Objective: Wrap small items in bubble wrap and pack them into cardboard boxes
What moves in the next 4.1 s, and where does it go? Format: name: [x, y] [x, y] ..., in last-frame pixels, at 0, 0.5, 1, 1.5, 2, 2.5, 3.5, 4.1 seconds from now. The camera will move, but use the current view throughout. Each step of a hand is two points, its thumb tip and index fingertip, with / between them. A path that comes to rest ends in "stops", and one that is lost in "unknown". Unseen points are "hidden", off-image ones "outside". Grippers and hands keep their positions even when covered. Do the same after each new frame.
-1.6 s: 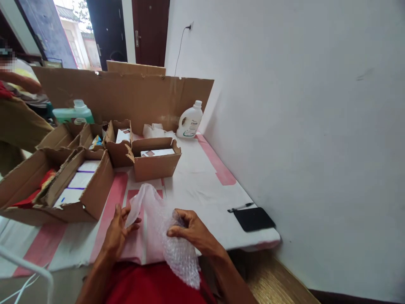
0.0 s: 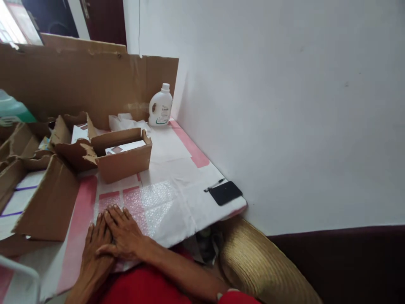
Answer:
clear bubble wrap sheet: [140, 215] [138, 223] [133, 236] [133, 220] [135, 219] [133, 220] [141, 220] [155, 211]
left hand: [115, 240]/[114, 217] [113, 268]/[110, 233] [82, 270]/[90, 253] [90, 241]/[87, 239] [105, 239]/[104, 221] [120, 248]/[125, 229] [93, 250]/[91, 255] [144, 226]/[140, 232]
right hand: [92, 251]/[102, 211] [176, 247]/[170, 206] [184, 224]/[177, 220] [179, 213]/[179, 218] [178, 212]/[179, 217] [133, 252]/[133, 227] [135, 245]/[126, 235] [132, 249]/[127, 242]

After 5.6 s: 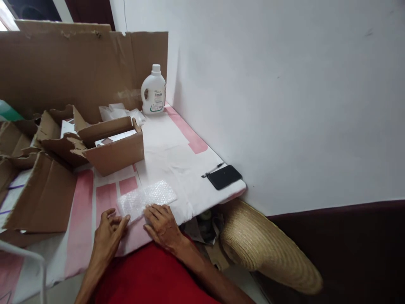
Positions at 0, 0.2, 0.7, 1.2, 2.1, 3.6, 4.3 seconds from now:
clear bubble wrap sheet: [147, 198] [150, 197] [163, 186] [161, 195] [138, 161] [207, 109] [207, 109]
cardboard box with white carton: [114, 147] [114, 147] [114, 147] [114, 147] [114, 147] [124, 145] [191, 125]
left hand: [128, 216]/[115, 210] [141, 209]/[131, 204] [156, 200]/[158, 191] [161, 216]/[166, 204] [114, 152]/[117, 148] [112, 158]/[105, 157] [180, 127]/[175, 123]
right hand: [143, 226]/[142, 211] [140, 225]/[143, 214] [160, 203]/[159, 206] [167, 200]/[163, 192] [137, 149]/[135, 150] [142, 145]/[144, 141] [204, 145]/[207, 137]

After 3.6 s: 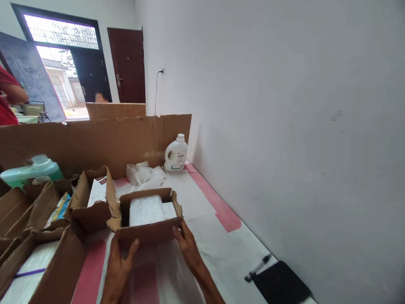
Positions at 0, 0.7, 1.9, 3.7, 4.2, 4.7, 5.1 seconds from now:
cardboard box with white carton: [149, 220] [222, 205] [251, 220] stops
cardboard box with white carton: [94, 201] [94, 201] [94, 201] hidden [142, 222] [143, 231] [143, 239]
clear bubble wrap sheet: hidden hidden [150, 182] [168, 166] [167, 209] outside outside
left hand: [133, 236]/[124, 227] [212, 206]/[202, 194] [121, 245]/[104, 245] unknown
right hand: [170, 225]/[169, 215] [245, 236]/[247, 225] [170, 226]/[168, 221] [173, 172]/[173, 178] unknown

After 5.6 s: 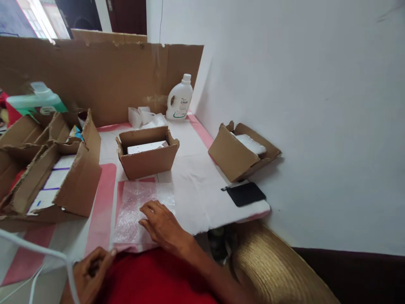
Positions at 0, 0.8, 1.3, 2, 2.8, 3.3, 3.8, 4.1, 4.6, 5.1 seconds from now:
clear bubble wrap sheet: [144, 213] [149, 212] [149, 217] [150, 209] [150, 207] [157, 208] [150, 207] [152, 205] [166, 201] [170, 212]
left hand: [121, 249]/[112, 266] [130, 246]/[136, 219] [118, 241]/[132, 225] [132, 208]/[130, 213] [141, 227]/[145, 214] [142, 232]/[145, 214] [129, 220]/[121, 223] [137, 216]/[128, 220] [171, 209]/[167, 210] [174, 216]/[177, 210]
right hand: [139, 221]/[138, 213] [172, 246]/[163, 213] [178, 230]/[167, 218] [176, 209]/[174, 216] [168, 212]/[166, 204] [146, 225]/[140, 219] [147, 226]/[141, 223] [152, 228]/[147, 221] [162, 234]/[155, 227] [180, 207]/[179, 207]

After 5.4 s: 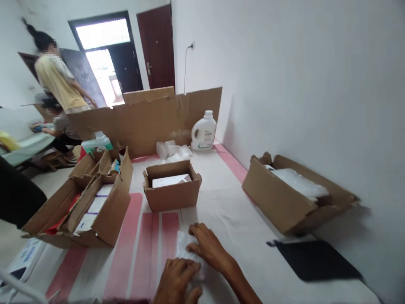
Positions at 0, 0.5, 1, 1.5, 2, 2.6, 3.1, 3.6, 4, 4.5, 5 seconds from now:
cardboard box with white carton: [171, 187] [171, 187] [171, 187] [169, 183] [182, 181] [218, 149] [234, 156] [244, 156] stops
clear bubble wrap sheet: [189, 255] [183, 226] [170, 180] [166, 184] [244, 146] stops
cardboard box with colorful packets: [115, 167] [115, 167] [115, 167] [115, 167] [115, 167] [115, 167] [115, 167] [115, 167] [116, 165] [130, 166] [164, 175]
clear bubble wrap sheet: hidden hidden hidden hidden hidden hidden [177, 162] [177, 162] [177, 162] [181, 148] [224, 163]
right hand: [190, 243]/[190, 238] [189, 218]/[188, 218] [176, 170]/[176, 172] [195, 160]/[194, 164] [206, 193]/[208, 183] [227, 169]/[239, 161] [255, 197]/[261, 194] [245, 194]/[250, 197] [183, 166]/[183, 159] [189, 147]/[188, 150] [235, 156]/[228, 163]

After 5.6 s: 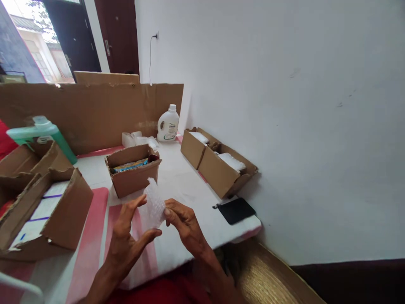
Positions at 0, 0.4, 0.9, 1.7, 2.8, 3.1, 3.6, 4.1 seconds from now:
clear bubble wrap sheet: [154, 203] [141, 211] [143, 230] [139, 232] [147, 242] [147, 253] [146, 236] [147, 235]
left hand: [156, 223]/[146, 200] [141, 225]/[144, 227] [119, 229]/[122, 223] [131, 246]/[136, 252] [122, 283]/[130, 247] [111, 281]/[123, 259] [122, 244]/[120, 244] [123, 244]/[118, 232]
right hand: [165, 210]/[157, 219] [157, 214]/[155, 212] [152, 223]/[155, 226] [149, 208]/[156, 207] [177, 278]/[167, 231] [180, 260]/[169, 244] [176, 235]/[176, 240] [175, 233]/[178, 239]

